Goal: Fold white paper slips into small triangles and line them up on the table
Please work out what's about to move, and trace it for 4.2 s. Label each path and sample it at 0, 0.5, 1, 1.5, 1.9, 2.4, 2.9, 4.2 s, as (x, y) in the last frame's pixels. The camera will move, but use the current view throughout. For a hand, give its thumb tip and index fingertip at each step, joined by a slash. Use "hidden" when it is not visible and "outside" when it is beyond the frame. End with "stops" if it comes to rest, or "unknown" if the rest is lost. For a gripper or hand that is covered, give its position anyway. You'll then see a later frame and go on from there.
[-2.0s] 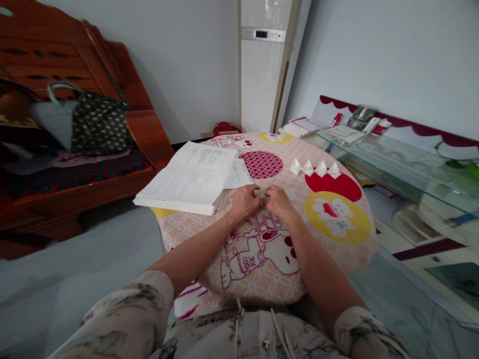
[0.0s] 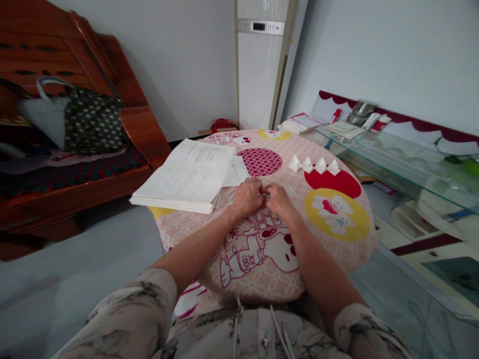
left hand: (259, 196)/(262, 194) (260, 197)/(262, 195) (259, 197)/(261, 197) (260, 197)/(261, 197) (260, 196)/(261, 197) (260, 196)/(261, 198) (258, 197)/(261, 198) (253, 180)/(254, 185)
right hand: (267, 199)/(261, 197) (270, 200)/(263, 194) (275, 194)/(273, 196) (273, 194)/(272, 196) (272, 192)/(272, 197) (276, 192)/(279, 193) (278, 192)/(278, 193) (281, 188)/(277, 191)

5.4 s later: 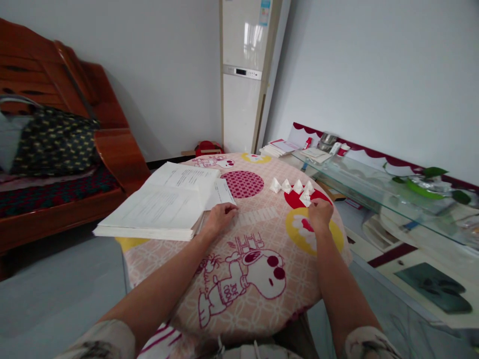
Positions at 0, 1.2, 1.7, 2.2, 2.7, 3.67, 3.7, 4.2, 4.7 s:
folded white paper triangle: (305, 198) (320, 188) stops
white paper slip: (221, 192) (221, 192) (221, 192) (222, 190) (228, 195) (254, 214) (254, 214) (259, 221) (257, 219)
left hand: (234, 211)/(239, 211) (234, 214)/(237, 215) (234, 215)/(238, 215) (226, 212)/(234, 206) (231, 208)/(233, 211) (251, 221)/(248, 228) (251, 222)/(248, 228) (248, 225)/(242, 231) (243, 219)/(241, 227)
right hand: (313, 205)/(309, 202) (326, 193)/(323, 191) (275, 219)/(273, 223) (261, 217)/(262, 221) (263, 216)/(262, 217) (265, 220)/(263, 221) (265, 222)/(264, 222) (271, 222)/(270, 222) (270, 215)/(271, 221)

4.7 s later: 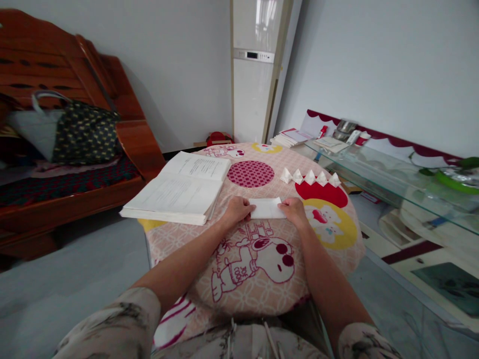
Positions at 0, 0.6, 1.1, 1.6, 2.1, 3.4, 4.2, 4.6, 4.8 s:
left hand: (253, 207)/(250, 215) (250, 208)/(249, 214) (251, 207)/(248, 215) (251, 206)/(248, 215) (251, 206)/(248, 215) (252, 208)/(263, 208) (263, 225)/(268, 220) stops
right hand: (280, 205)/(280, 210) (282, 204)/(282, 207) (281, 203)/(283, 207) (281, 203)/(283, 206) (281, 203)/(283, 206) (280, 204)/(283, 206) (281, 203)/(283, 206) (275, 205)/(272, 206) (275, 213)/(271, 214)

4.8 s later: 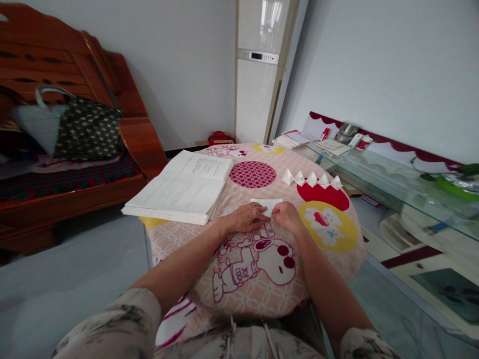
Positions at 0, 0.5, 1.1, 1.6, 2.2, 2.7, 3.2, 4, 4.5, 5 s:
left hand: (262, 227)/(270, 222) (263, 227)/(270, 222) (263, 227)/(270, 223) (255, 223)/(257, 226) (259, 220)/(258, 225) (262, 223)/(266, 227) (262, 222)/(265, 227) (261, 212)/(250, 219) (253, 206)/(254, 193) (258, 214)/(252, 183)
right hand: (276, 214)/(272, 215) (280, 217)/(277, 218) (273, 211)/(270, 213) (272, 213)/(270, 214) (269, 216)/(270, 214) (274, 218)/(271, 214) (279, 208)/(276, 210) (271, 216)/(268, 216) (267, 217)/(268, 217) (265, 218)/(268, 216)

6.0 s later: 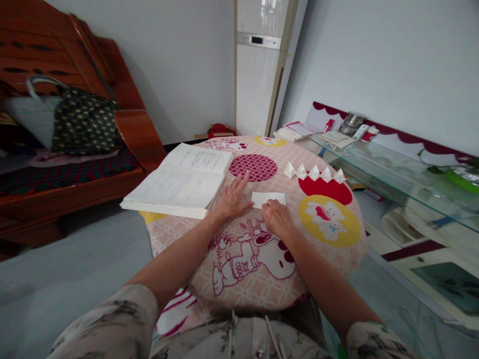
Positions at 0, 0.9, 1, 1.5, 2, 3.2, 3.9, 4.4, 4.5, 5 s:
left hand: (251, 202)/(250, 173) (253, 203)/(263, 201) (254, 206)/(262, 207) (255, 210)/(259, 214) (255, 209)/(261, 204) (250, 202)/(251, 187) (250, 201)/(251, 188) (250, 201)/(251, 187) (250, 201)/(250, 187) (247, 201)/(254, 192)
right hand: (265, 210)/(264, 213) (272, 204)/(270, 205) (273, 207)/(268, 206) (269, 215)/(269, 219) (271, 211)/(274, 216) (270, 211)/(269, 207) stops

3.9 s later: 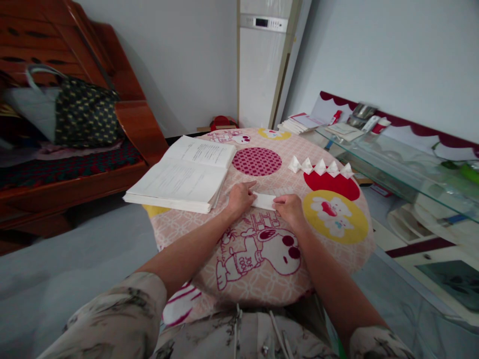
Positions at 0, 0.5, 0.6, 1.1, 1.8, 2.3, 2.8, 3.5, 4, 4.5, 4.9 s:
left hand: (254, 196)/(255, 182) (254, 196)/(254, 181) (253, 195)/(254, 181) (251, 195)/(257, 186) (260, 213)/(262, 217) stops
right hand: (274, 205)/(272, 201) (274, 205)/(272, 200) (274, 206)/(272, 201) (274, 206)/(272, 200) (273, 206)/(272, 200) (270, 208)/(268, 207) (269, 210)/(268, 210) (268, 206)/(263, 204) (269, 206)/(263, 204) (259, 207)/(261, 206) (276, 207)/(273, 208)

